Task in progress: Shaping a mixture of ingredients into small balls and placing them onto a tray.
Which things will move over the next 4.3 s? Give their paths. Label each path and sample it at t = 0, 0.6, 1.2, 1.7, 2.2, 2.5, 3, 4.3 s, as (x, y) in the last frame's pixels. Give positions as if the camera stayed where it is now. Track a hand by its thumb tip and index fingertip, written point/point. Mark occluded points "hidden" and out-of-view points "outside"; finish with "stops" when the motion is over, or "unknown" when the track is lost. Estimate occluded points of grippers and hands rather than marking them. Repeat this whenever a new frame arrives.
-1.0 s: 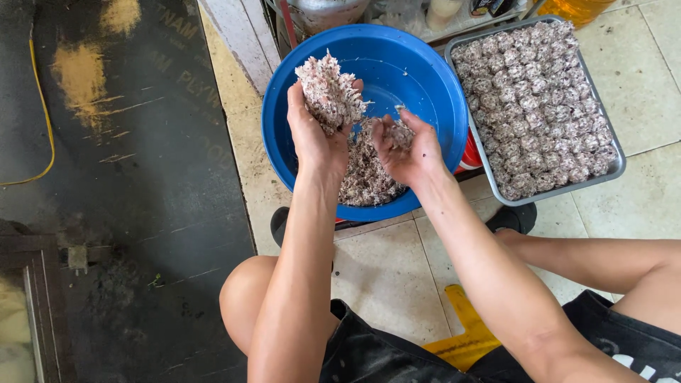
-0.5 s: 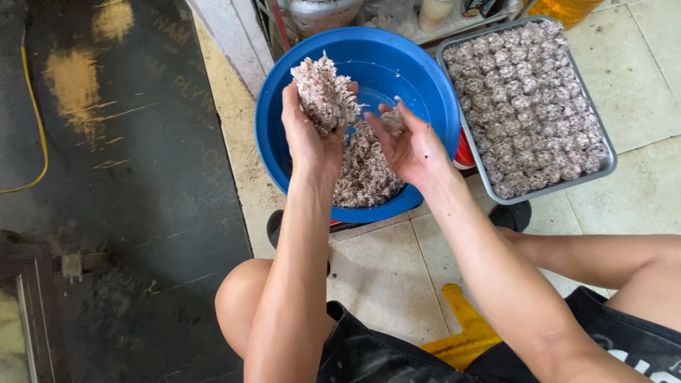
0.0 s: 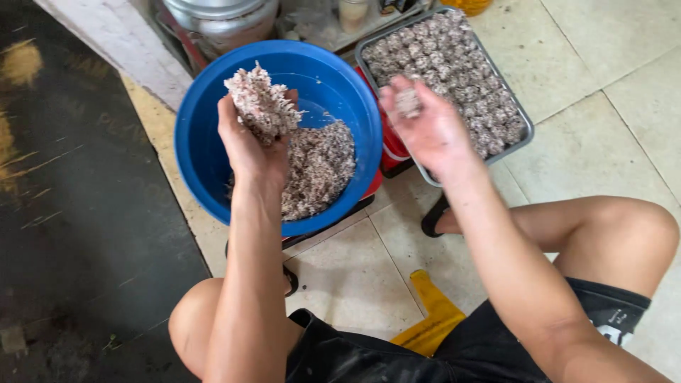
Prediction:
large clump of shredded meat mixture: (262, 103) (275, 101) (287, 109) (301, 127) (290, 133) (280, 132) (274, 123) (277, 123)
small shredded meat ball: (408, 102) (498, 115) (465, 119) hidden hidden hidden hidden hidden
small shredded meat ball: hidden hidden hidden hidden (302, 107) (325, 95) (337, 131) (348, 133)
left hand: (228, 94)/(257, 75) (245, 91)/(276, 73) (253, 94)/(285, 81) (252, 95)/(308, 93) (245, 99)/(299, 103) (221, 99)/(273, 96) (212, 93)/(263, 87) (230, 85)/(269, 86)
right hand: (423, 74)/(405, 88) (509, 93)/(496, 105) (457, 115)/(460, 109) (285, 99)/(299, 101) (273, 101)/(296, 112) (326, 59)/(309, 83) (335, 88)/(334, 115) (351, 103)/(350, 123)

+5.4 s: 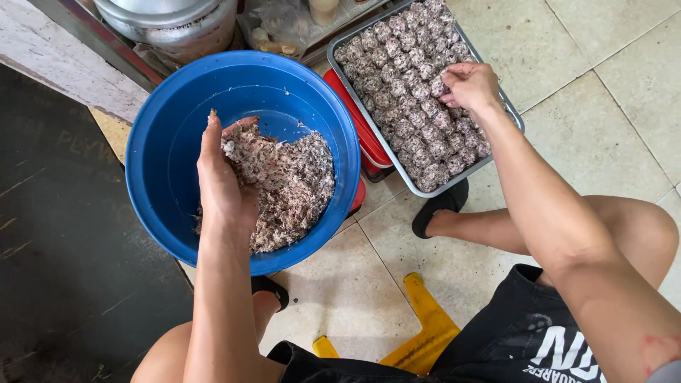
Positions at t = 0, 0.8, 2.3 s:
large clump of shredded meat mixture: (253, 155) (235, 145) (225, 148)
left hand: (208, 119)/(254, 119) (192, 130)/(235, 128) (184, 121)/(225, 122)
right hand: (447, 78)/(446, 70) (207, 146)/(230, 133) (301, 90)/(299, 111)

